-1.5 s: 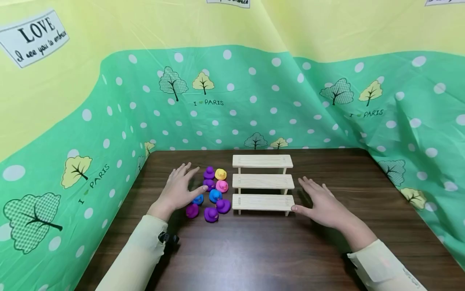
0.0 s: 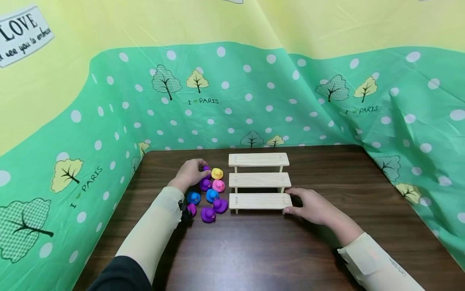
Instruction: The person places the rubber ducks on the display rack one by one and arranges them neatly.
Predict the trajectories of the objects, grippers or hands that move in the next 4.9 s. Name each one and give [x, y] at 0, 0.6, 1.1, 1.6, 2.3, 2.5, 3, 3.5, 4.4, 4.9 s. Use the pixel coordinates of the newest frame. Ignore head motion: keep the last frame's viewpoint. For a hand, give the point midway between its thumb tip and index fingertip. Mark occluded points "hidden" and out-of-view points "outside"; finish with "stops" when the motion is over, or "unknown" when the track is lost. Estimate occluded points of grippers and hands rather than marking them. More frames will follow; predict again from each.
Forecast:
purple rubber duck: [206, 171] [206, 170] [205, 168] [204, 168] [212, 155] [219, 152] [235, 149] [250, 152] [276, 154] [277, 155]
left hand: [215, 170] [213, 168] [215, 169] [214, 168] [221, 155] [228, 151] [244, 148] [260, 151] [287, 154] [290, 154]

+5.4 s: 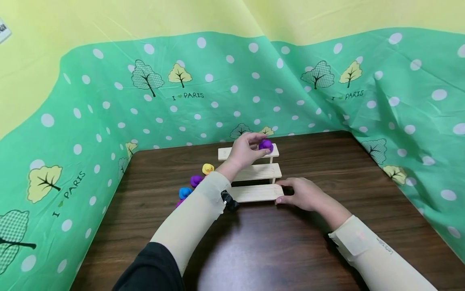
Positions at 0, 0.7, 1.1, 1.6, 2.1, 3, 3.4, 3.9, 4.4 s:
yellow rubber duck: [208, 169] [208, 169] [208, 169] [208, 169] [207, 169] [208, 169] [207, 169] [209, 164] [208, 150]
left hand: [276, 144] [241, 138] [218, 143] [215, 159] [216, 165] [216, 168] [216, 168] [217, 161] [215, 149]

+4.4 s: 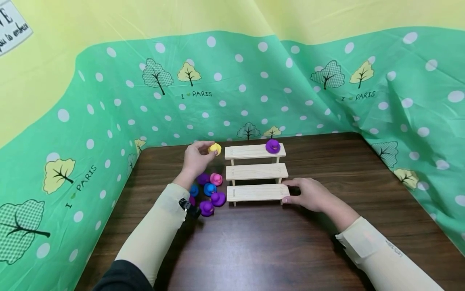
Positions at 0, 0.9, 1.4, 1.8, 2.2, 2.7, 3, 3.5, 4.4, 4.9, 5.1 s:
yellow rubber duck: [215, 149] [234, 143] [247, 147] [253, 148] stops
left hand: [222, 147] [241, 140] [254, 142] [261, 145] [262, 146] [262, 145] [253, 142] [225, 149] [214, 176] stops

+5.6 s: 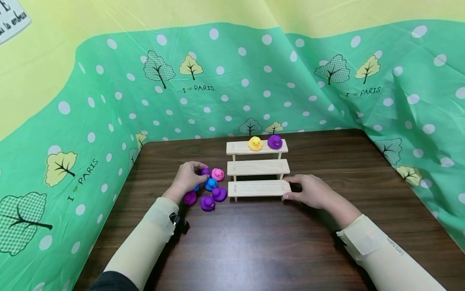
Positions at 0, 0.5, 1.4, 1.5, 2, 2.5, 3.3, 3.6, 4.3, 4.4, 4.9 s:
purple rubber duck: [206, 173] [204, 171] [212, 153] [214, 152] [226, 145] [235, 144] stops
left hand: [214, 173] [212, 170] [220, 153] [223, 151] [235, 144] [244, 143] [245, 144] [242, 140] [208, 167] [206, 172] [201, 185]

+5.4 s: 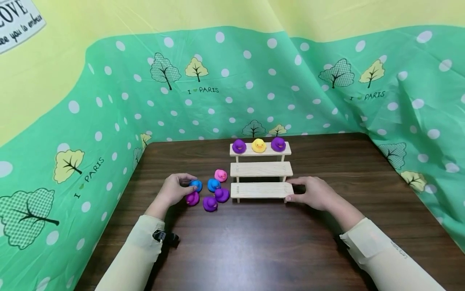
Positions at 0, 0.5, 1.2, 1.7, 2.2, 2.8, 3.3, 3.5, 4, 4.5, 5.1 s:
blue rubber duck: [195, 186] [196, 186] [196, 186] [196, 179] [207, 174] [231, 169] [250, 170] [255, 168] [271, 167] [280, 167] [282, 168]
left hand: [203, 185] [204, 186] [203, 185] [203, 178] [213, 173] [238, 168] [257, 168] [263, 167] [280, 164] [290, 164] [292, 164]

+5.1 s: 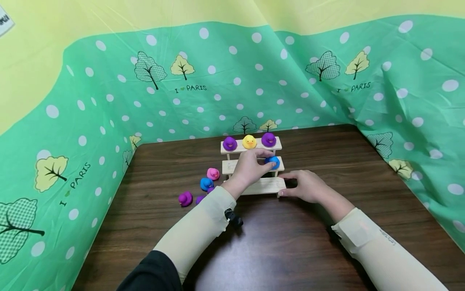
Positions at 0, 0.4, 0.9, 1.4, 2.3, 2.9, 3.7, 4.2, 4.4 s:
pink rubber duck: [213, 174] [213, 174] [213, 174] [213, 174] [213, 174] [213, 173] [212, 170] [214, 164] [219, 165]
left hand: [282, 160] [283, 160] [275, 159] [256, 162] [217, 164] [223, 171] [221, 168] [224, 162] [228, 162]

